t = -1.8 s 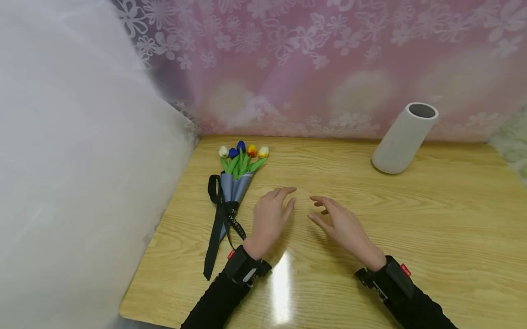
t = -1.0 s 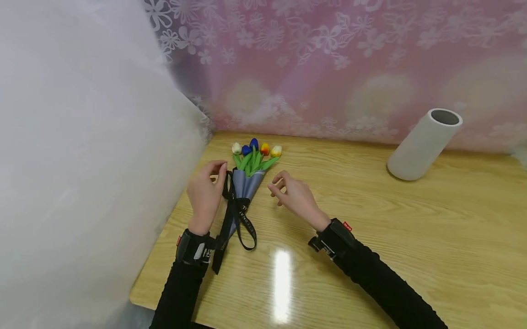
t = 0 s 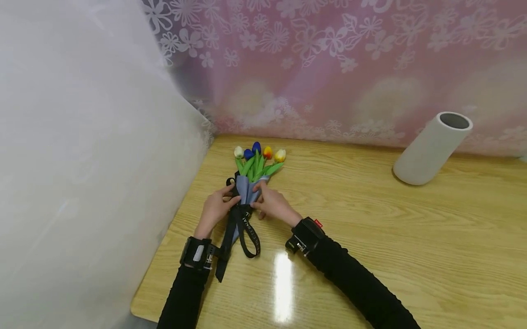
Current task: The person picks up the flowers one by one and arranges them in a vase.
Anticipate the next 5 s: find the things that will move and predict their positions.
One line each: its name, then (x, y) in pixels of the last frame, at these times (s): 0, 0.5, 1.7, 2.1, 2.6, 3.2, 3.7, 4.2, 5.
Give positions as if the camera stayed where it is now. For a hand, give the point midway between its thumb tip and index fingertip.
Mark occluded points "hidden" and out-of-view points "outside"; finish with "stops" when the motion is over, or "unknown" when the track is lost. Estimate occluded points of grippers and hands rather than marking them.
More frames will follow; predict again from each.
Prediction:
bunch of colorful tulips: (258, 162) (260, 162) (295, 162) (313, 163) (331, 164) (337, 162) stops
black printed ribbon: (241, 210) (245, 210) (283, 210) (303, 213) (326, 215) (333, 213) (328, 217) (329, 218) (334, 209)
blue-gray wrapping paper: (246, 196) (250, 195) (288, 196) (309, 198) (332, 200) (338, 198) stops
left hand: (242, 190) (245, 190) (283, 191) (302, 192) (323, 194) (325, 194) (323, 183) (331, 202) (320, 193)
right hand: (256, 198) (259, 199) (297, 200) (317, 202) (340, 204) (346, 194) (327, 223) (329, 236) (348, 228)

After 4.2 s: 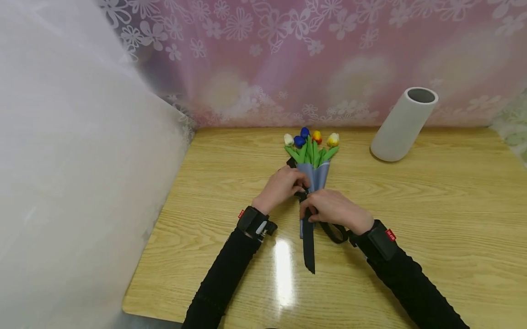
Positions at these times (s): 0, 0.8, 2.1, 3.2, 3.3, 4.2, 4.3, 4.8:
black printed ribbon: (307, 203) (311, 194) (310, 190) (309, 191) (310, 191) (310, 188) (311, 188) (315, 187)
left hand: (310, 188) (298, 180) (279, 183) (295, 188) (295, 189) (282, 185) (280, 185) (257, 179)
right hand: (309, 221) (326, 211) unknown

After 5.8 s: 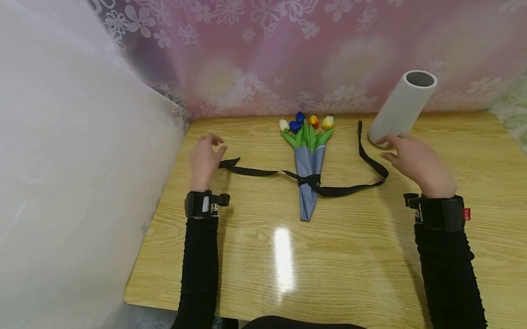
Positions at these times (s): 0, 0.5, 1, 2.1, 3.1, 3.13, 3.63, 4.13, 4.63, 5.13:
black printed ribbon: (310, 181) (309, 181) (307, 181) (302, 181) (301, 173) (301, 173) (303, 175) (304, 173) (305, 172) (297, 179)
left hand: (231, 146) (303, 178) (296, 181) (288, 172) (294, 163) (295, 165) (285, 165) (266, 155) (274, 174) (241, 150)
right hand: (379, 154) (319, 179) (323, 183) (332, 186) (321, 169) (317, 169) (328, 169) (340, 166) (337, 171) (382, 163)

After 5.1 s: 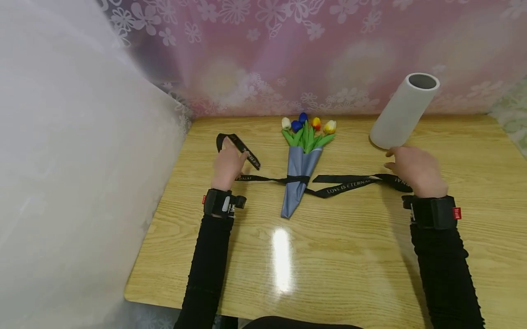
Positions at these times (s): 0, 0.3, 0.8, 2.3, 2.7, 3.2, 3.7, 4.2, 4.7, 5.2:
black printed ribbon: (299, 179) (299, 179) (298, 179) (309, 171) (306, 170) (315, 171) (310, 168) (311, 167) (309, 167) (314, 170)
left hand: (243, 149) (264, 158) (296, 179) (310, 166) (300, 175) (310, 166) (307, 163) (308, 171) (309, 162) (314, 164)
right hand: (384, 164) (326, 171) (308, 181) (313, 176) (320, 163) (319, 169) (316, 166) (329, 150) (314, 168) (328, 145)

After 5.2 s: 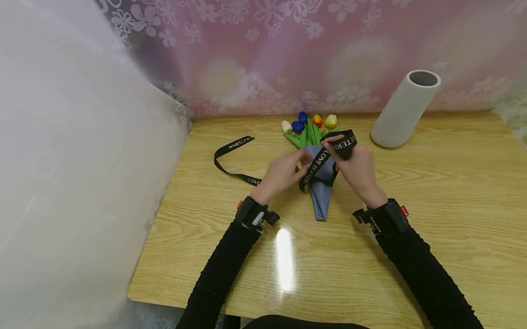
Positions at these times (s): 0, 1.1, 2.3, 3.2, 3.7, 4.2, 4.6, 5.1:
black printed ribbon: (315, 169) (327, 179) (317, 163) (306, 154) (304, 171) (295, 182) stops
left hand: (314, 164) (322, 178) (290, 167) (269, 147) (296, 150) (291, 150) (233, 135) (269, 144)
right hand: (328, 144) (357, 165) (352, 168) (342, 165) (331, 163) (325, 162) (337, 151) (349, 150)

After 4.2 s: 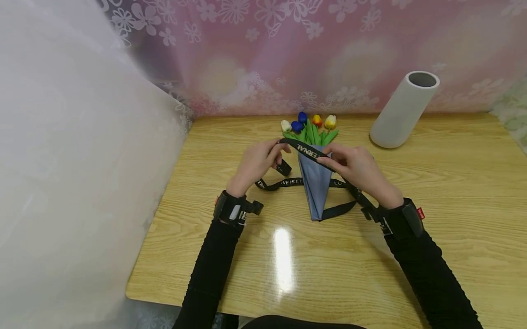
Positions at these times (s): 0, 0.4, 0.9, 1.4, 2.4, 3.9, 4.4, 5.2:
left hand: (290, 150) (232, 135) (268, 143) (282, 196) (257, 151) (315, 147) (312, 145) (318, 142)
right hand: (324, 162) (336, 151) (348, 150) (351, 201) (398, 146) (330, 147) (335, 142) (332, 135)

